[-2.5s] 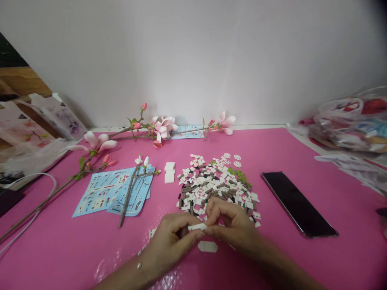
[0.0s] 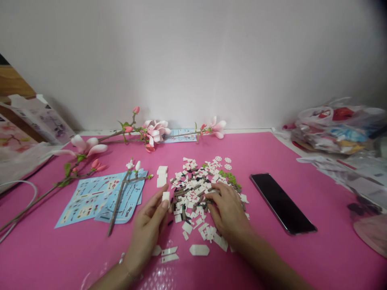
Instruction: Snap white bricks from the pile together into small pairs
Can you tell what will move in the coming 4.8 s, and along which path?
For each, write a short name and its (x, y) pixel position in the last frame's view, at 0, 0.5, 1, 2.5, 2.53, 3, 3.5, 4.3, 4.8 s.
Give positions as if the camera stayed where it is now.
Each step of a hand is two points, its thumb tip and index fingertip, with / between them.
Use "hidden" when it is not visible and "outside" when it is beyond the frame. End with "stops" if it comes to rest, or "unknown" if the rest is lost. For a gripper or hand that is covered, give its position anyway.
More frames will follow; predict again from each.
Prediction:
right hand: (212, 202)/(206, 198) (207, 207)/(199, 202) (204, 208)/(196, 200) (189, 231)/(181, 213) (189, 231)/(180, 213) (188, 238)/(178, 222) (192, 224)/(183, 218) (220, 206)/(210, 208) (217, 203)/(207, 205)

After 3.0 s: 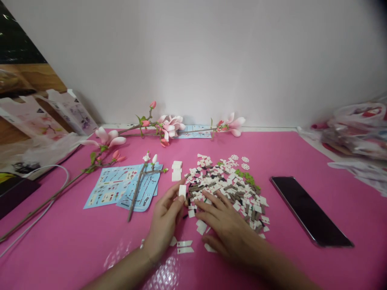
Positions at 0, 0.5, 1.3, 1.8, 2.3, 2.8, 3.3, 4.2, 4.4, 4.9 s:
white petal-shaped brick assembly: (182, 192) (182, 191) (180, 191) (181, 192) (182, 192) (183, 193) (190, 198) (200, 215) (201, 217) (202, 222)
tiny white brick: hidden hidden hidden hidden hidden hidden hidden (213, 212) (212, 222) (211, 222)
left hand: (184, 195)/(182, 180) (185, 194)/(181, 178) (184, 194)/(181, 180) (184, 194)/(180, 181) (185, 194)/(181, 182) (186, 195)/(183, 184) (193, 201)/(194, 188) (204, 213)/(208, 222) (204, 217)/(208, 228) (211, 224)/(209, 229)
right hand: (204, 234)/(193, 217) (209, 221)/(199, 214) (239, 206)/(228, 208) (235, 203)/(224, 204) (242, 200)/(229, 187) (223, 215)/(222, 221) (221, 211)/(222, 220) (218, 215)/(216, 217) (215, 222)/(214, 226) (212, 222)/(214, 226)

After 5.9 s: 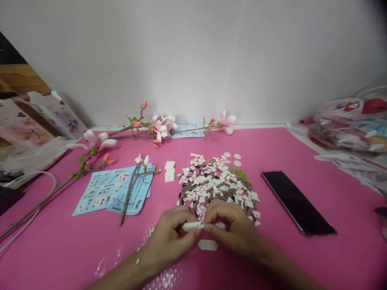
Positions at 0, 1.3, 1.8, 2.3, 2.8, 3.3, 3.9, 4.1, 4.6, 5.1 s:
white petal-shaped brick assembly: (192, 226) (173, 197) (175, 198) stops
left hand: (199, 226)/(196, 238) (178, 196)/(174, 206) (179, 197)/(179, 206) (181, 198)/(181, 202) (183, 200)/(181, 204) (185, 201)/(183, 205) (183, 200)/(182, 203) (183, 199)/(182, 202) (184, 200)/(182, 206) (186, 200)/(184, 203)
right hand: (204, 224)/(207, 230) (219, 214)/(217, 222) (216, 213)/(215, 219) (217, 204)/(218, 208) (218, 207)/(213, 208) (219, 213)/(214, 218) (219, 212)/(216, 217) (217, 212)/(215, 218) (219, 205)/(216, 209) (214, 204)/(208, 198)

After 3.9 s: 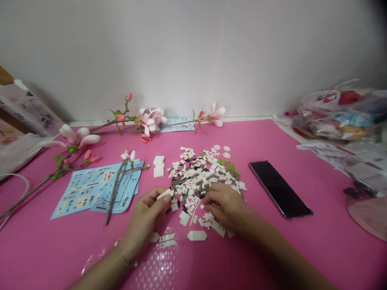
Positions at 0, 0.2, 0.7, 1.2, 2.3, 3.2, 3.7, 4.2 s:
white petal-shaped brick assembly: (165, 194) (165, 194) (165, 195) (165, 194) (174, 202) (182, 212) stops
small white tile: hidden hidden hidden hidden (198, 196) (188, 210) stops
left hand: (171, 193)/(170, 196) (171, 193)/(171, 195) (172, 193)/(170, 200) (174, 193)/(172, 197) (183, 201)/(184, 206) (189, 212)/(192, 217) (188, 215)/(189, 220) (189, 217)/(190, 220)
right hand: (209, 203)/(205, 208) (207, 203)/(204, 208) (209, 196)/(205, 200) (203, 195)/(198, 190) (200, 195)/(200, 199) (189, 209)/(196, 213) stops

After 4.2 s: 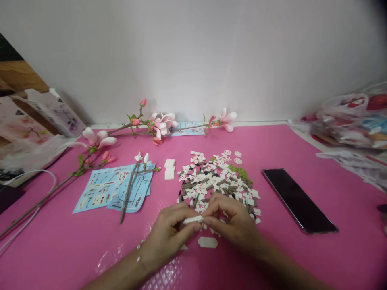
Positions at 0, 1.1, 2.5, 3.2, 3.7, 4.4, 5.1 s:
white petal-shaped brick assembly: (193, 219) (197, 219) (207, 233) (207, 237) (205, 230) (203, 222) (205, 238)
left hand: (201, 223)/(201, 226) (201, 225)/(201, 209) (206, 243)/(206, 226) (205, 243)/(207, 233) (200, 236)/(205, 225) (195, 216)/(197, 214) (174, 190)/(177, 201)
right hand: (203, 216)/(207, 222) (206, 215)/(211, 219) (211, 237)/(221, 244) (215, 242)/(217, 242) (210, 229)/(220, 242) (209, 223)/(210, 223) (217, 246)/(215, 248)

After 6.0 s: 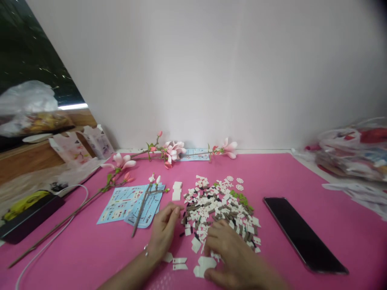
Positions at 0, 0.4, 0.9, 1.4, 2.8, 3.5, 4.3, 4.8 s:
left hand: (180, 207)/(184, 215) (167, 194)/(172, 202) (166, 185)/(170, 190) (179, 191)/(179, 184) (177, 220)/(179, 225) (191, 225)/(193, 232) (195, 219)/(198, 228) (204, 220)/(203, 223)
right hand: (210, 273)/(210, 259) (212, 255)/(209, 256) (211, 248)/(209, 253) (212, 244)/(211, 251) (214, 221)/(215, 225) (221, 210)/(218, 209) (224, 207)/(220, 207) (223, 208)/(219, 208)

